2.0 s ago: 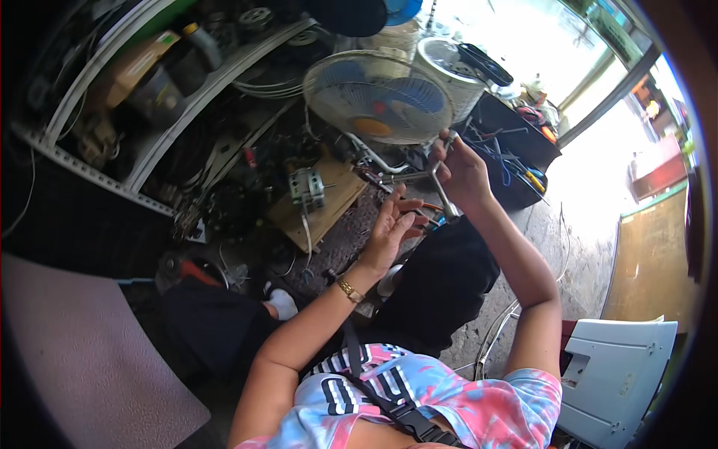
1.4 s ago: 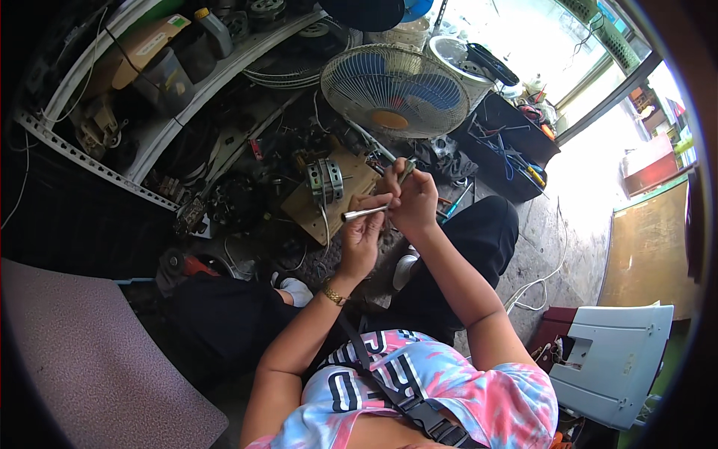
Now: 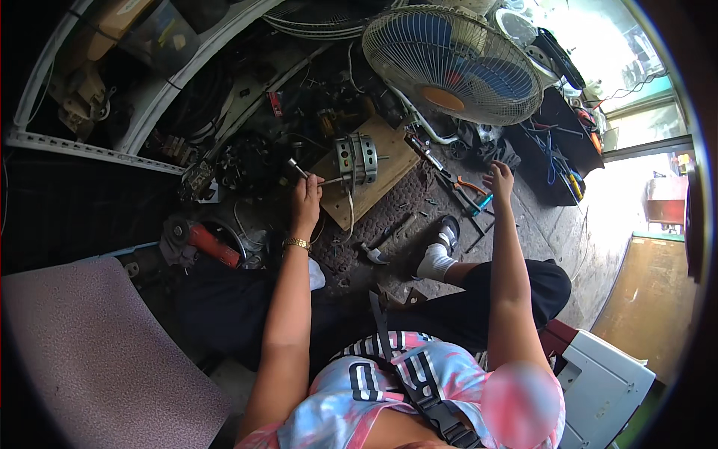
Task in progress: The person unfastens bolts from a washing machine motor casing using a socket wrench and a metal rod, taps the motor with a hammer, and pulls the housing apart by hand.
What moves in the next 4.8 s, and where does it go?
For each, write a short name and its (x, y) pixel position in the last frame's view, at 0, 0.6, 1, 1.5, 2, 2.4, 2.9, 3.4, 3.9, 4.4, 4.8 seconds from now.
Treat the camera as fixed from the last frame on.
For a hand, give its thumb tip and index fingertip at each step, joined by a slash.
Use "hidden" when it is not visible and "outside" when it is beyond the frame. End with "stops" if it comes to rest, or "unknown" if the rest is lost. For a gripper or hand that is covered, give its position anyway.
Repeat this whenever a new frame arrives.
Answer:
long dark T-handle socket rod: (462, 210) (462, 210) (462, 210) (458, 203) (490, 207) (458, 177) (436, 178) (441, 164) (431, 161) (423, 181) (415, 175)
left hand: (311, 173)/(319, 181) (312, 176)/(314, 178) (309, 176)/(310, 176) (312, 172)/(312, 171) stops
right hand: (492, 164)/(490, 161) (480, 199)/(484, 195) (482, 231)/(486, 229) (475, 230)/(475, 233) (524, 194)/(521, 209) (508, 170)/(499, 185) (493, 166)/(482, 180) (491, 154)/(481, 157) (475, 147)/(474, 154) (461, 177)/(470, 180) (464, 170)/(479, 171)

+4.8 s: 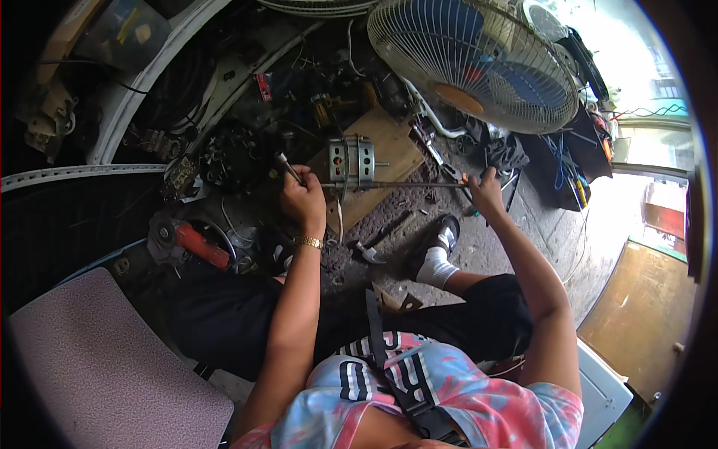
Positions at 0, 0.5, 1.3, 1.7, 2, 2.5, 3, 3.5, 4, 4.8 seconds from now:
silver Y-shaped socket wrench: (301, 182) (294, 178) (287, 167) (288, 173) (289, 173) (257, 146) (354, 137) (311, 115) (328, 113) (338, 114)
long dark T-handle socket rod: (420, 185) (425, 193) (414, 198) (415, 195) (412, 196) (424, 189) (450, 174) (438, 186) (430, 184) (432, 183)
silver washing machine motor: (351, 161) (351, 161) (351, 161) (351, 161) (351, 161) (351, 161) (359, 176) (363, 180) stops
left hand: (308, 173)/(306, 170) (298, 172)/(298, 168) (298, 167)/(295, 168) (297, 166)/(294, 168) (298, 167)/(295, 168) (284, 129)/(280, 133) (361, 147)/(349, 149) (322, 105)/(313, 110) (339, 112)/(330, 112) (351, 122)/(337, 117)
right hand: (471, 174)/(487, 175) (481, 210)/(482, 191) (465, 209)/(465, 214) (473, 189)/(468, 203) (469, 189)/(467, 201) (473, 196)/(477, 202) (493, 192)/(487, 201) (476, 203)/(479, 216) (475, 210)/(475, 219) (461, 206)/(455, 202)

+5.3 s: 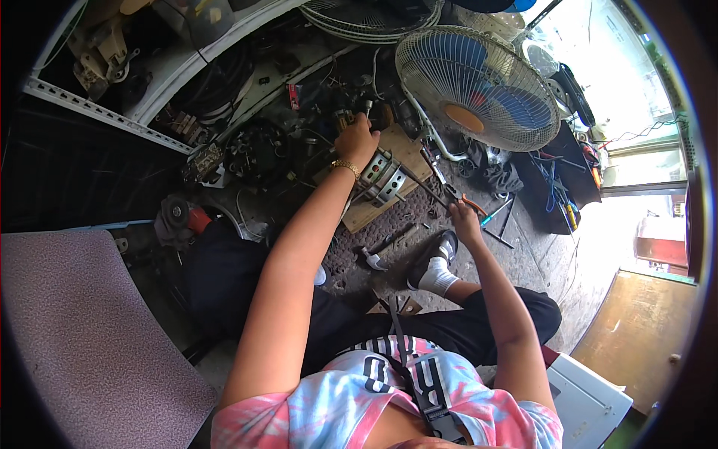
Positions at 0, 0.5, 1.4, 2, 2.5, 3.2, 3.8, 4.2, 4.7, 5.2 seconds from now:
silver Y-shaped socket wrench: (366, 123) (362, 124) (356, 123) (353, 123) (350, 124) (350, 124) (347, 124) (337, 127) (343, 128) (344, 127)
long dark T-handle socket rod: (435, 198) (435, 192) (431, 186) (427, 185) (425, 183) (419, 179) (423, 197) (416, 208) (441, 202) (440, 209)
left hand: (375, 133)/(364, 125) (372, 133)/(362, 125) (369, 133)/(358, 125) (366, 133)/(355, 126) (365, 134)/(354, 126) (364, 133)/(353, 126) (359, 132)/(349, 127) (352, 133)/(343, 129) (355, 135)/(345, 130) (357, 136)/(349, 130)
right hand: (446, 209)/(449, 213) (442, 193)/(444, 199) (430, 180)/(436, 185) (420, 182)/(428, 183) (413, 177)/(419, 176) (404, 174)/(408, 176) (469, 181)/(471, 177) (425, 197)/(437, 195) (478, 188)/(478, 175) (475, 233)/(490, 243)

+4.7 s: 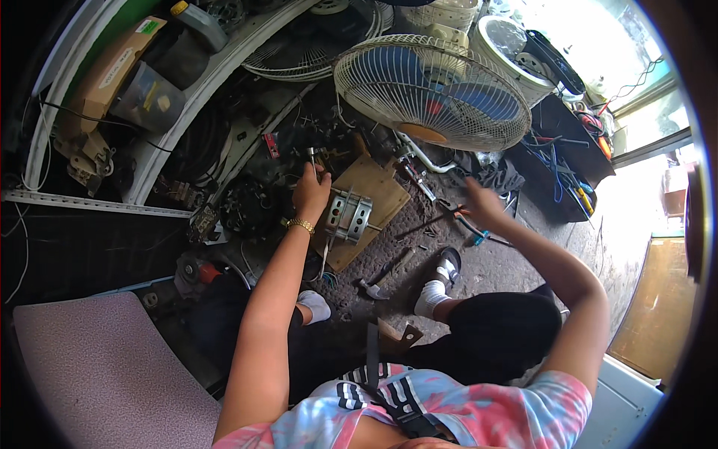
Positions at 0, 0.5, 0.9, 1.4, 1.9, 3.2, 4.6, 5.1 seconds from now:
silver Y-shaped socket wrench: (314, 171) (314, 170) (312, 173) (311, 175) (314, 174) (312, 171) (302, 187) (302, 188)
long dark T-handle socket rod: (432, 222) (432, 230) (428, 231) (420, 224) (423, 230) (427, 230) (418, 218) (418, 215)
left hand: (327, 175)/(317, 172) (328, 176)/(319, 172) (327, 176)/(317, 173) (324, 175)/(316, 174) (326, 175)/(320, 174) (328, 174)/(320, 176) (314, 182)/(305, 181) (315, 182)/(306, 182)
right hand: (468, 201)/(467, 185) (472, 251)/(490, 258) (467, 248)/(487, 257) (478, 222)/(465, 233) (476, 234)/(466, 231) (471, 241)/(485, 232) (506, 217)/(486, 213) (499, 200)/(481, 195)

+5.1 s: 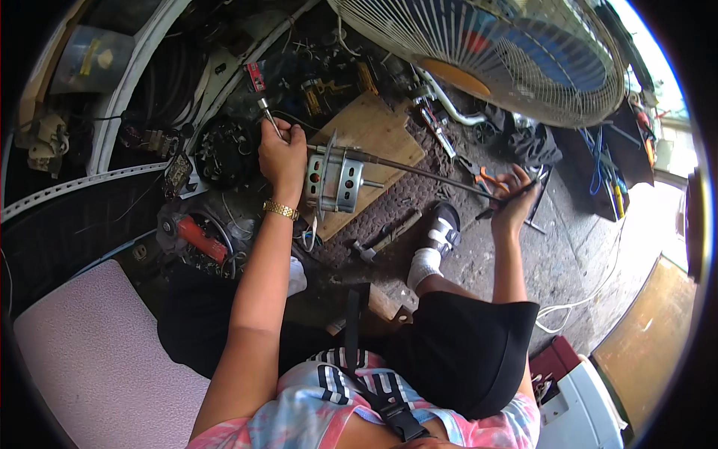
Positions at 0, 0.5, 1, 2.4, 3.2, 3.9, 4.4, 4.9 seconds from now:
long dark T-handle socket rod: (432, 176) (437, 173) (437, 174) (431, 174) (431, 176) (426, 164) (442, 160) (426, 182)
left hand: (297, 126)/(285, 127) (301, 120)/(289, 127) (288, 122)/(288, 133) (284, 120)/(282, 137) (294, 126)/(281, 134) (295, 126)/(283, 140) (298, 126)/(286, 135) (294, 130)/(280, 139)
right hand: (537, 181)/(514, 167) (499, 176)/(503, 171) (511, 188)/(505, 181) (485, 211)/(505, 171) (499, 194)/(495, 192) (488, 176)/(525, 163) (535, 163)/(527, 165) (513, 177)/(492, 196)

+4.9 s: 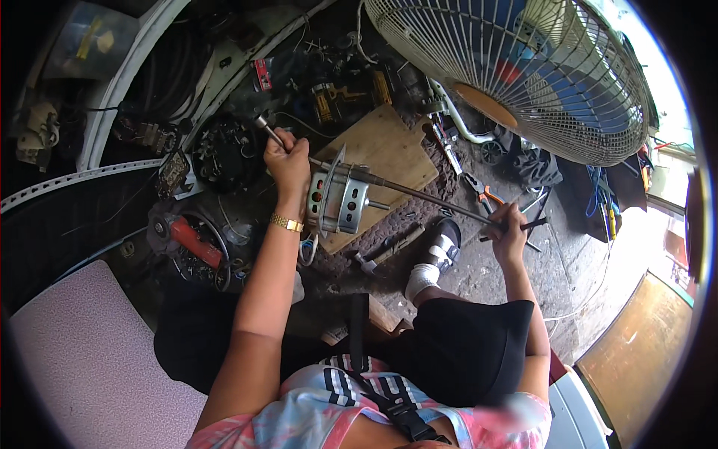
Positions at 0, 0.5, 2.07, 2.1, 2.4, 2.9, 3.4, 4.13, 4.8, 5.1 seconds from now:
silver Y-shaped socket wrench: (283, 145) (294, 139) (326, 141) (334, 141) (339, 151) (311, 186) (321, 213) (260, 170) (287, 145) (284, 146)
long dark T-handle socket rod: (435, 201) (440, 210) (464, 225) (465, 226) (456, 221) (466, 212) (430, 220) (440, 194) (452, 190) (445, 187)
silver washing machine motor: (338, 198) (338, 198) (338, 198) (338, 198) (341, 197) (344, 185) (356, 188) (348, 187) stops
left hand: (306, 138)/(291, 148) (316, 132)/(300, 141) (318, 109)/(311, 114) (342, 120)/(331, 127) (349, 160)/(333, 154) (324, 166)/(314, 164) (336, 196)/(333, 179) (257, 142)/(272, 157) (296, 121)/(298, 140) (297, 120)/(295, 139)
right hand: (520, 203)/(498, 219) (511, 234)/(511, 229) (502, 270)/(489, 257) (501, 271)/(488, 258) (490, 261)/(478, 250) (501, 261)/(489, 246) (488, 252)/(476, 243) (504, 223)/(498, 216) (514, 222)/(512, 216) (514, 217)/(511, 210)

